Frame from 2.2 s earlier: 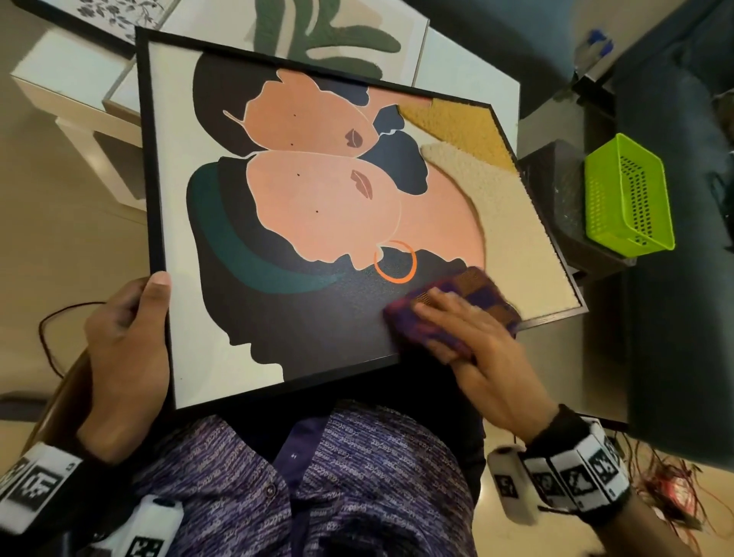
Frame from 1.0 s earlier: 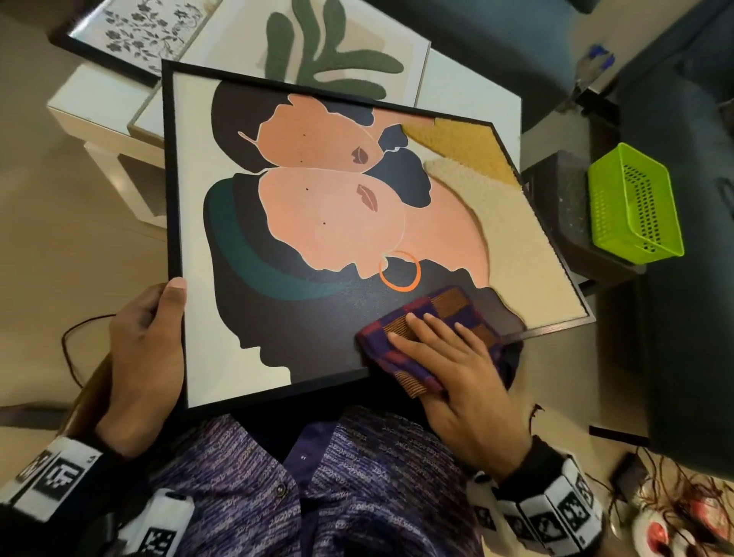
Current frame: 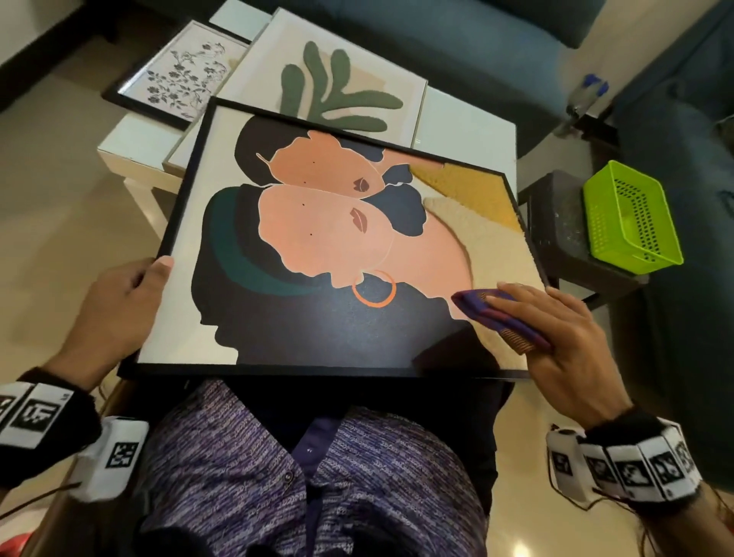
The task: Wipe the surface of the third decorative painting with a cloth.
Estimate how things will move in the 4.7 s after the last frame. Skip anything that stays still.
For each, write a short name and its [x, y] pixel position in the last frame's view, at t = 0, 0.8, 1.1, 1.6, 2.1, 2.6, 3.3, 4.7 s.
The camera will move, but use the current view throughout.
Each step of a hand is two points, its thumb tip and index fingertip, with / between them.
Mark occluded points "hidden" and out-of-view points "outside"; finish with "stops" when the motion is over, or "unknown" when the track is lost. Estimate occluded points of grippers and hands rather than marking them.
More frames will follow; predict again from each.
purple and orange checked cloth: [500, 317] [539, 363] [563, 364] [551, 357] [532, 363] [563, 348] [542, 310] [524, 306]
left hand: [167, 256]/[176, 286] [328, 350]/[315, 313] [361, 392]/[362, 334] [377, 376]/[434, 333] [360, 382]/[437, 334] [356, 396]/[432, 335] [374, 383]/[432, 338] [416, 324]/[429, 276]
right hand: [524, 336]/[493, 296] [521, 389]/[511, 354] [539, 388]/[533, 347] [528, 382]/[526, 340] [522, 393]/[515, 350] [545, 371]/[539, 334] [545, 348]/[522, 299] [520, 337]/[505, 295]

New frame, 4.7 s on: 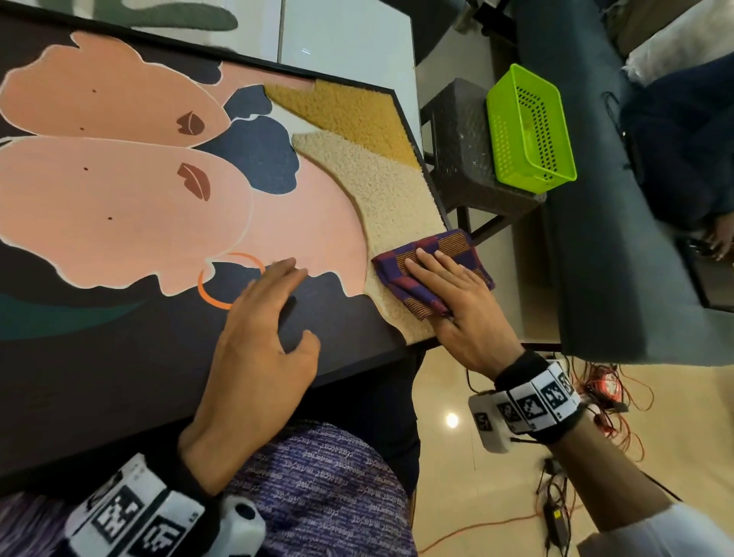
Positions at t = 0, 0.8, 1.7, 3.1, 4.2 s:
purple and orange checked cloth: [431, 270] [432, 273] [435, 271] [395, 212] [430, 199]
left hand: [303, 326]/[309, 261] [315, 318]/[347, 311] [303, 372]/[292, 350] [299, 372]/[287, 355] [299, 372]/[287, 359]
right hand: [429, 306]/[409, 259] [425, 310]/[412, 262] [430, 307]/[413, 254] [417, 256]/[374, 213] [441, 217]/[416, 181]

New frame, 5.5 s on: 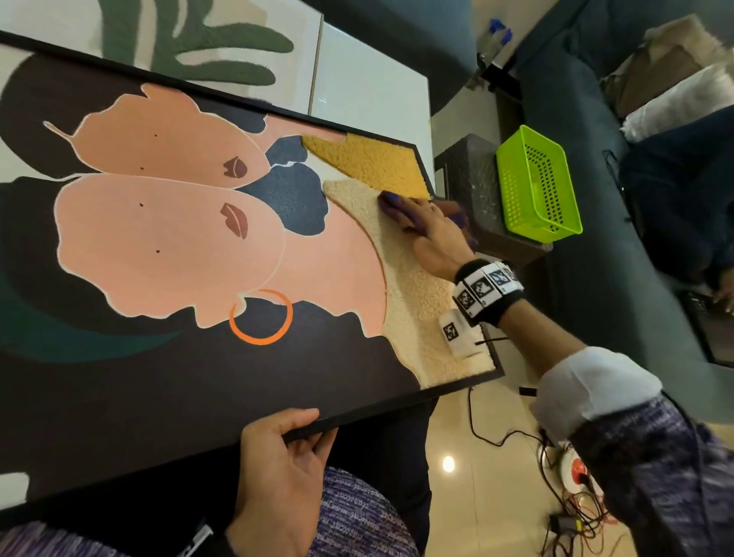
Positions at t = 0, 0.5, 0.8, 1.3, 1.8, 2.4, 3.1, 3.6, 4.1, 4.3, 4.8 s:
black-framed painting of two women: [216, 247] [206, 246] [214, 246] [210, 244] [215, 244] [213, 245] [212, 246] [210, 244] [207, 244] [203, 245] [194, 254]
purple and orange checked cloth: [420, 211] [363, 186] [410, 202] [372, 167] [399, 157] [403, 150] [395, 161] [347, 118] [221, 88] [150, 70] outside
left hand: [320, 413]/[307, 398] [316, 414]/[301, 403] [319, 415]/[301, 408] [315, 410]/[301, 399] [316, 405]/[300, 392] [318, 409]/[299, 405] [318, 409]/[304, 406] [317, 406]/[301, 393] [322, 408]/[314, 392] [321, 407]/[308, 401] [296, 399]/[305, 392]
right hand: [411, 234]/[400, 198] [361, 222]/[329, 184] [428, 241]/[391, 203] [383, 184]/[361, 160] [397, 176]/[391, 149] [402, 166]/[405, 152] [401, 193]/[386, 156] [342, 131]/[341, 119] [196, 101]/[197, 85] [109, 84]/[101, 59] outside

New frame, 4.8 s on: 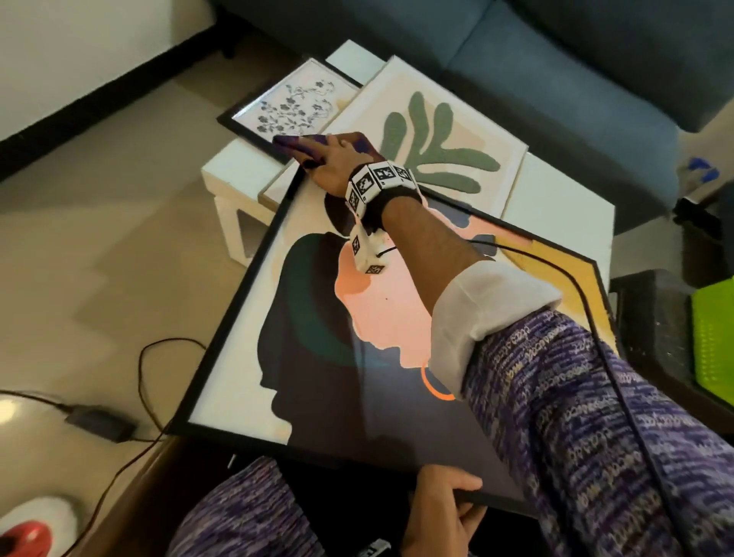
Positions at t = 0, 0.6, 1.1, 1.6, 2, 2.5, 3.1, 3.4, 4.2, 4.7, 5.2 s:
black-framed painting of two women: [422, 312] [420, 320] [427, 334] [437, 331] [448, 337] [446, 329] [452, 322] [446, 315] [441, 310] [477, 324] [487, 332]
purple and orange checked cloth: [321, 148] [240, 338] [263, 448] [444, 477] [566, 519] outside [625, 362] [601, 277] [645, 246] outside outside
left hand: [477, 466]/[477, 464] [486, 486]/[479, 472] [450, 521]/[463, 495] [424, 526]/[430, 473] [443, 495]/[440, 491] [478, 490]/[477, 483] [477, 492]/[480, 489] [475, 490]/[480, 488] [478, 483]/[470, 454] [513, 500]/[506, 472] [517, 494]/[514, 463]
right hand: [309, 172]/[298, 142] [264, 396]/[208, 348] [275, 528]/[233, 476] [472, 532]/[414, 502] outside/[527, 540] outside [622, 380]/[621, 354] [600, 286]/[598, 280] [674, 227]/[660, 234] outside outside

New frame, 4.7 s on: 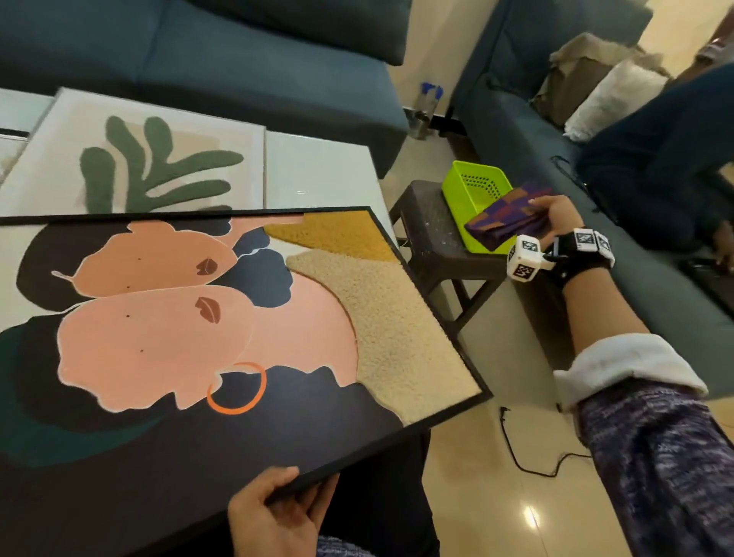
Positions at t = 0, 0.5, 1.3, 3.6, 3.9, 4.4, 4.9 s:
black-framed painting of two women: [195, 333] [216, 332] [219, 330] [311, 210] [324, 201] [344, 218] [362, 219]
purple and orange checked cloth: [507, 217] [516, 181] hidden hidden hidden hidden hidden
left hand: [306, 465]/[297, 444] [319, 453]/[308, 427] [317, 452]/[301, 420] [193, 230]/[190, 218] [218, 201]/[220, 189] [251, 210]/[251, 206] [273, 204]/[270, 201]
right hand: [523, 212]/[526, 210] [513, 185]/[524, 191] [479, 209]/[483, 219] [452, 221]/[458, 223] [444, 239]/[450, 243] [451, 241]/[448, 243] [466, 243]/[463, 244]

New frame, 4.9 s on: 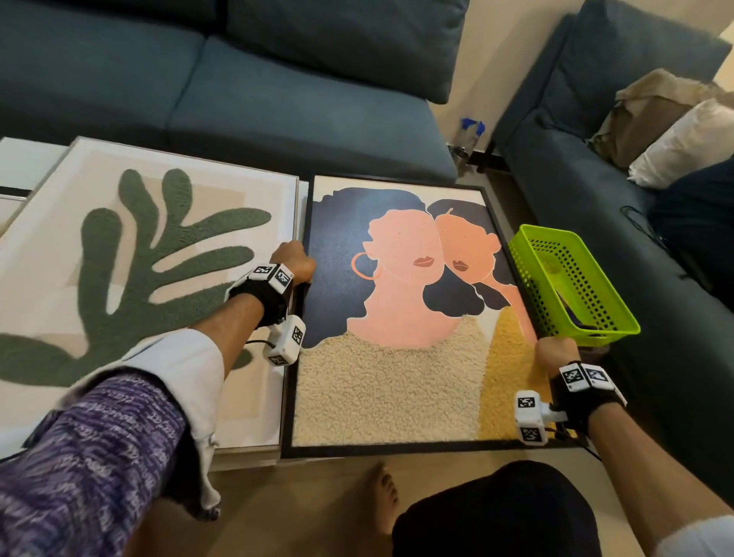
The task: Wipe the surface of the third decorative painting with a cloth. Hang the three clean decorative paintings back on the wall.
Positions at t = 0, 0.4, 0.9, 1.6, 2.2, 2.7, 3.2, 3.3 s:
black-framed painting of two women: [411, 299] [407, 302] [404, 304] [404, 297] [409, 267] stops
small black-framed floral picture: [9, 209] [9, 209] [9, 209] [9, 209] [9, 209] [9, 209] outside outside
left hand: [303, 277]/[300, 272] [303, 273]/[299, 263] [309, 284]/[301, 276] [314, 312]/[307, 297] [144, 349]/[155, 338] outside outside outside
right hand: [546, 338]/[538, 335] [538, 343]/[538, 347] [534, 344]/[537, 334] [521, 326]/[512, 315] [284, 317]/[272, 314] [89, 268]/[75, 270] outside outside

